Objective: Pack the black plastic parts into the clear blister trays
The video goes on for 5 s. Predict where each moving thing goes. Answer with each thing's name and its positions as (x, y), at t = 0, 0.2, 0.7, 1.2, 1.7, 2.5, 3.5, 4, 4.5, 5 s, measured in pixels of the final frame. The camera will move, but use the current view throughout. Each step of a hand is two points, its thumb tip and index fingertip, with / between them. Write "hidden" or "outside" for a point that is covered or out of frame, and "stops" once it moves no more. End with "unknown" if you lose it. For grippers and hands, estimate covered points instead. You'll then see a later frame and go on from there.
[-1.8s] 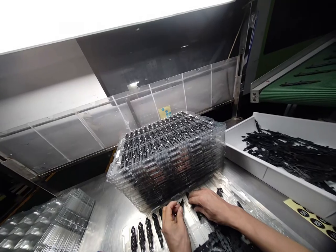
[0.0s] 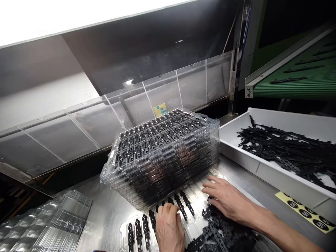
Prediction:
black plastic part: hidden hidden (216, 203) (190, 205) (196, 202) (192, 194) hidden hidden hidden hidden
black plastic part: hidden hidden (233, 195) (204, 197) (201, 195) (199, 192) hidden hidden hidden hidden
black plastic part: hidden hidden hidden hidden hidden hidden (209, 190) (204, 196) (205, 180) (206, 186)
left hand: (175, 212)/(182, 210) (179, 215)/(182, 211) (201, 216)/(205, 213) (185, 201)/(188, 199) (188, 195)/(190, 185) (212, 220)/(214, 213) (203, 188)/(207, 186) (196, 186)/(198, 179) (199, 181)/(202, 178) (204, 187)/(207, 185)
right hand: (208, 198)/(201, 195) (215, 195)/(214, 201) (226, 196)/(218, 196) (202, 188)/(189, 185) (204, 190)/(187, 179) (245, 218)/(235, 214) (218, 192)/(213, 190) (218, 178)/(214, 176) (217, 189)/(213, 192) (213, 191)/(213, 192)

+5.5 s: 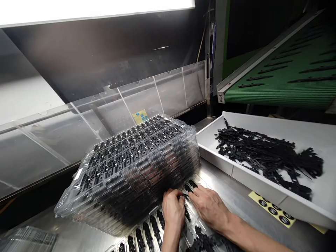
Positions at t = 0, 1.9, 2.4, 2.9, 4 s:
right hand: (196, 198)/(192, 202) outside outside outside outside

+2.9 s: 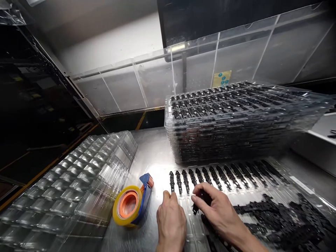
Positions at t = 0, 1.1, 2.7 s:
black plastic part: (198, 202) (185, 216) (184, 218)
left hand: (171, 205)/(176, 199) (168, 206)/(170, 199) (178, 215)/(182, 215)
right hand: (193, 196)/(194, 199) (184, 203)/(179, 198) (201, 239)/(202, 238)

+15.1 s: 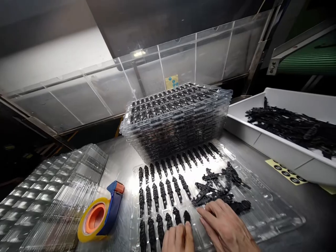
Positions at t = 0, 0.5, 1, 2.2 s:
black plastic part: hidden hidden (223, 181) (208, 184)
right hand: (206, 217)/(201, 218) (208, 196)/(201, 192) (222, 182)/(218, 182) (209, 185)/(204, 180)

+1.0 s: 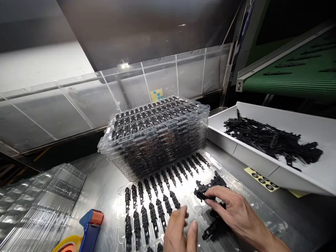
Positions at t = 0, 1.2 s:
black plastic part: (209, 198) (196, 201)
left hand: (190, 221)/(188, 210) (173, 189)/(184, 183)
right hand: (208, 200)/(204, 199) (196, 203)/(192, 197)

